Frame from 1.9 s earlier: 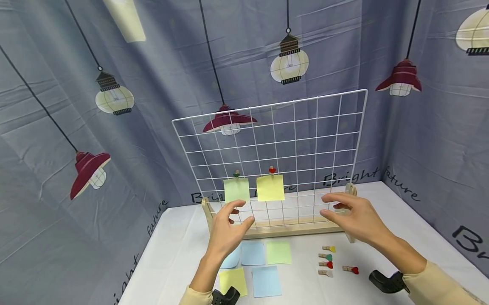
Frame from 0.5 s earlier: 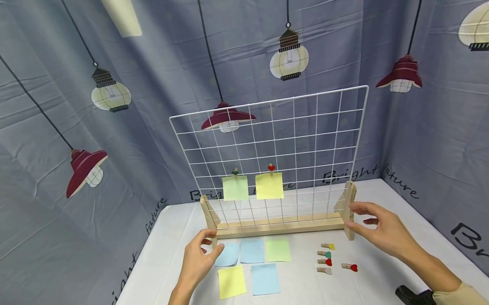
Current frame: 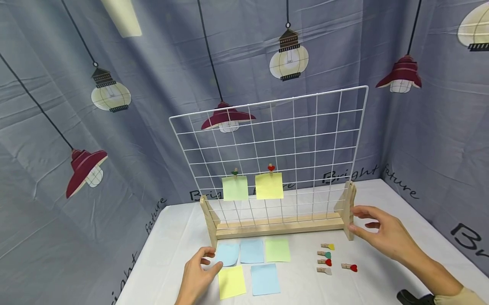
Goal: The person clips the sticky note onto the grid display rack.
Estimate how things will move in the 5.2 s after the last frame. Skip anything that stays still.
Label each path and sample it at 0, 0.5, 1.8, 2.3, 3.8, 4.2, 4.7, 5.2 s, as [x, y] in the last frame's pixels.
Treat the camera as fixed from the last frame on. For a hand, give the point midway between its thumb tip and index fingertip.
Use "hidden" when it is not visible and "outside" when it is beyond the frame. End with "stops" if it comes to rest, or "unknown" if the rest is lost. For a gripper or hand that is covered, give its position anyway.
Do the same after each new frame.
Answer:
yellow sticky note: [232, 282] [232, 282] [232, 283] [230, 283] [235, 243] [239, 245] stops
left hand: [225, 257] [225, 269] [229, 279] [227, 275] [228, 237] [231, 239] stops
right hand: [357, 217] [357, 221] [355, 224] [356, 224] [357, 251] [356, 262] [358, 266] [359, 269]

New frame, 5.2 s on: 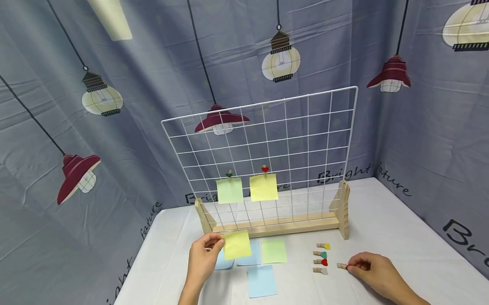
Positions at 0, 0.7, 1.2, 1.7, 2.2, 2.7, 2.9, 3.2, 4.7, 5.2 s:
yellow sticky note: [237, 245] [240, 246] [243, 245] [252, 239] [267, 231] [281, 219] [285, 213] [292, 205] [299, 184] [299, 183]
wooden clip with red heart: [344, 266] [346, 258] [346, 245] [342, 229] [333, 216] [325, 202] [323, 198] [318, 189] [304, 164] [303, 165]
left hand: [230, 240] [233, 240] [236, 239] [246, 233] [260, 223] [274, 210] [277, 205] [284, 197] [292, 177] [293, 175]
right hand: [354, 267] [357, 260] [355, 244] [349, 226] [340, 215] [332, 199] [330, 195] [326, 188] [313, 162] [310, 163]

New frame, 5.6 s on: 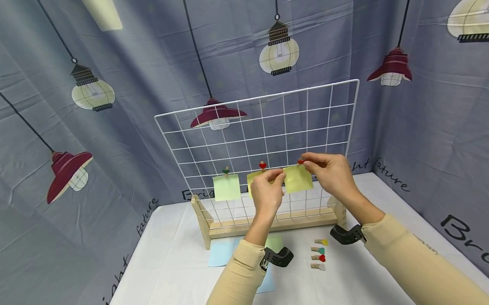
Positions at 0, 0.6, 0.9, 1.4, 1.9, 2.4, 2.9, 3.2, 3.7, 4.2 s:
left hand: [291, 172] [288, 174] [288, 179] [283, 189] [268, 200] [249, 215] [236, 222] [232, 227] [218, 239] [216, 249]
right hand: [309, 159] [316, 161] [320, 166] [323, 180] [328, 194] [337, 209] [340, 214] [337, 218] [334, 231] [335, 233]

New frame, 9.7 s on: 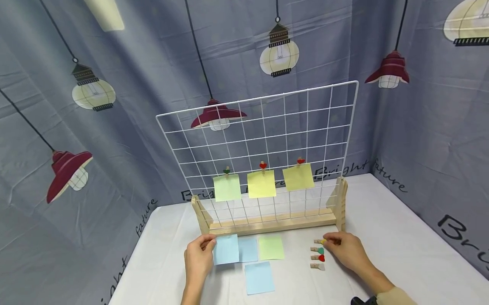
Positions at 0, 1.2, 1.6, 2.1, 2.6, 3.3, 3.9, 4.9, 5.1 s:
light blue sticky note: [225, 250] [226, 248] [226, 246] [225, 240] [224, 233] [224, 226] [224, 222] stops
wooden clip with yellow heart: [320, 241] [312, 229] [299, 223] [275, 218] [251, 219] [231, 212] [227, 208] [224, 206] [224, 206]
left hand: [221, 239] [221, 238] [221, 237] [219, 231] [219, 224] [219, 217] stops
right hand: [331, 241] [320, 228] [305, 222] [283, 218] [258, 216] [238, 210] [233, 207] [229, 206] [228, 206]

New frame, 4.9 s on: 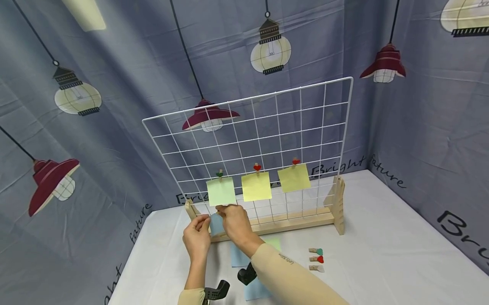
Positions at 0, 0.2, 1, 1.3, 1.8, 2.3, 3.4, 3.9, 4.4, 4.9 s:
left hand: [215, 217] [214, 217] [214, 217] [213, 218] [218, 223] [230, 233] [233, 240] [235, 239] [237, 243] [239, 245]
right hand: [224, 210] [223, 210] [226, 212] [229, 214] [247, 218] [271, 224] [326, 222] [329, 226] [329, 233] [330, 235]

